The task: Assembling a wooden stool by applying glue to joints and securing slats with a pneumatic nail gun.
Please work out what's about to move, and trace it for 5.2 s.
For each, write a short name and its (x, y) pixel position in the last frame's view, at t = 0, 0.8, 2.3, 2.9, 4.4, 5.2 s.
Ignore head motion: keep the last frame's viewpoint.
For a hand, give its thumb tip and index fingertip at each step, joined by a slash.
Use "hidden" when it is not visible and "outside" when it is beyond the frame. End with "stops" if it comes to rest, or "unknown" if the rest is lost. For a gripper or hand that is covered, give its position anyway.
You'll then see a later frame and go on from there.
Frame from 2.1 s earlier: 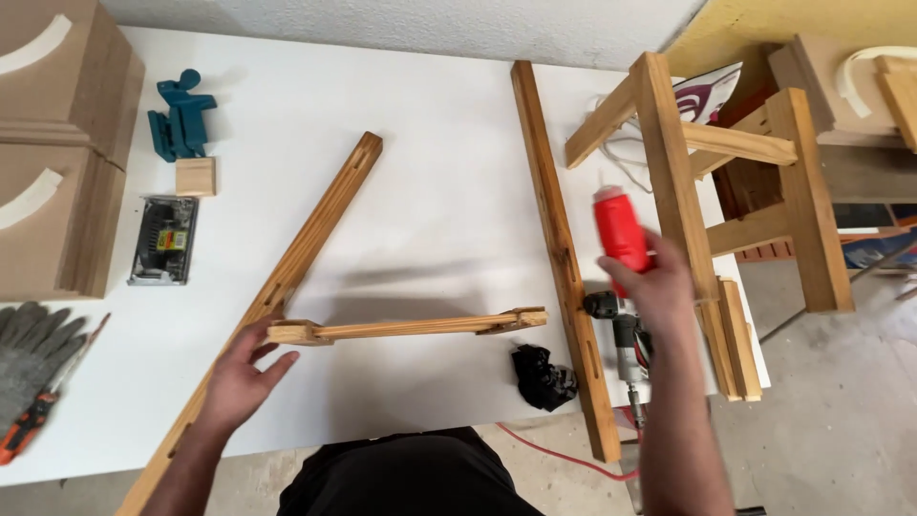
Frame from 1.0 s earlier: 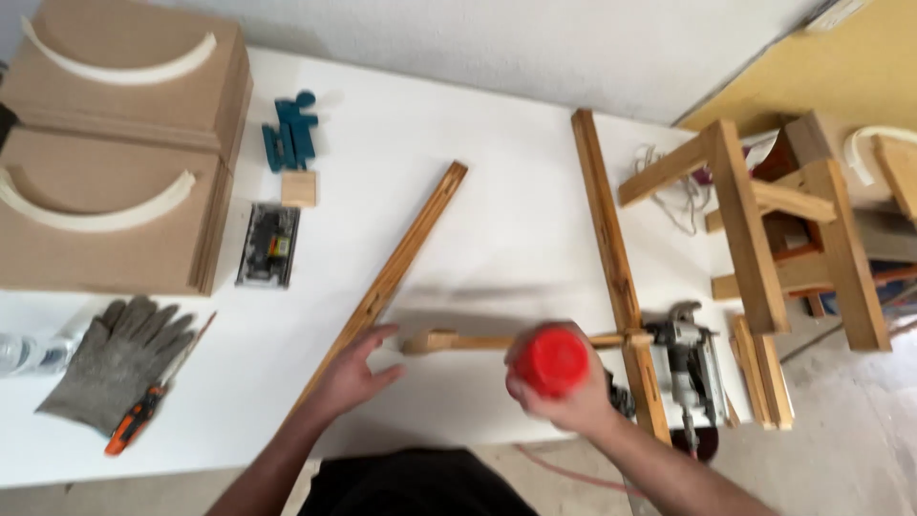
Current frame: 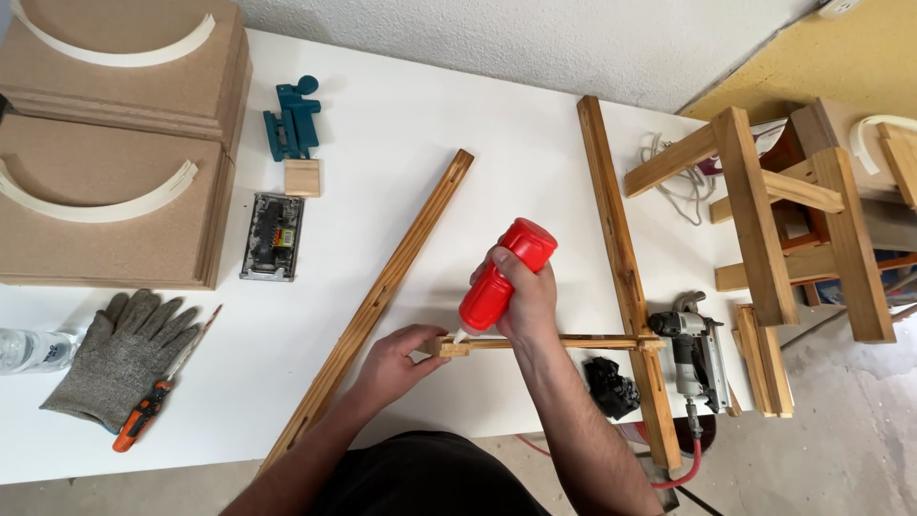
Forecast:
red glue bottle: (506, 277) (492, 295) (510, 281) (500, 265) (440, 388) (440, 387)
slatted wooden frame with tenons: (547, 343) (545, 345) (539, 326) (521, 325) (561, 321) (565, 322)
left hand: (448, 360)/(448, 332) (444, 369)/(448, 342) (449, 324)/(445, 295) (447, 318)/(444, 289) (445, 324)/(451, 310) (445, 328)/(450, 318)
right hand: (491, 258)/(506, 245) (473, 277)/(487, 265) (482, 281)/(513, 254) (472, 262)/(509, 239) (422, 394)/(419, 402) (422, 394)/(422, 392)

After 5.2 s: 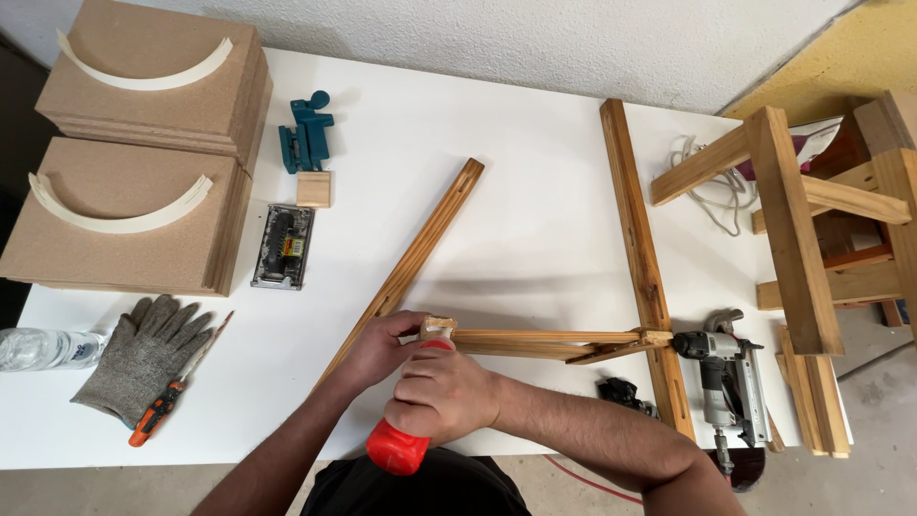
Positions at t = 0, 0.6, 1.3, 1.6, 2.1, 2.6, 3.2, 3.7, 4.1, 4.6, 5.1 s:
red glue bottle: (413, 404) (513, 275) (472, 301) (479, 301) (498, 300) (549, 304) (726, 330) (708, 331) (717, 333) (729, 332) (713, 329)
slatted wooden frame with tenons: (545, 343) (545, 353) (548, 370) (548, 367) (545, 366) (543, 362) (521, 375) stops
left hand: (435, 341)/(441, 330) (440, 366)/(440, 338) (430, 383)/(440, 360) (432, 383)/(441, 360) (437, 380)/(442, 355) (436, 373)/(440, 349) (417, 395)/(426, 364) stops
right hand: (393, 411)/(392, 409) (514, 249)/(517, 241) (463, 273)/(469, 275) (472, 269)/(478, 273) (494, 268)/(496, 272) (552, 276)/(545, 268) (732, 299)/(725, 301) (714, 296)/(705, 304) (728, 297)/(715, 310) (741, 299)/(729, 310) (720, 296)/(712, 304)

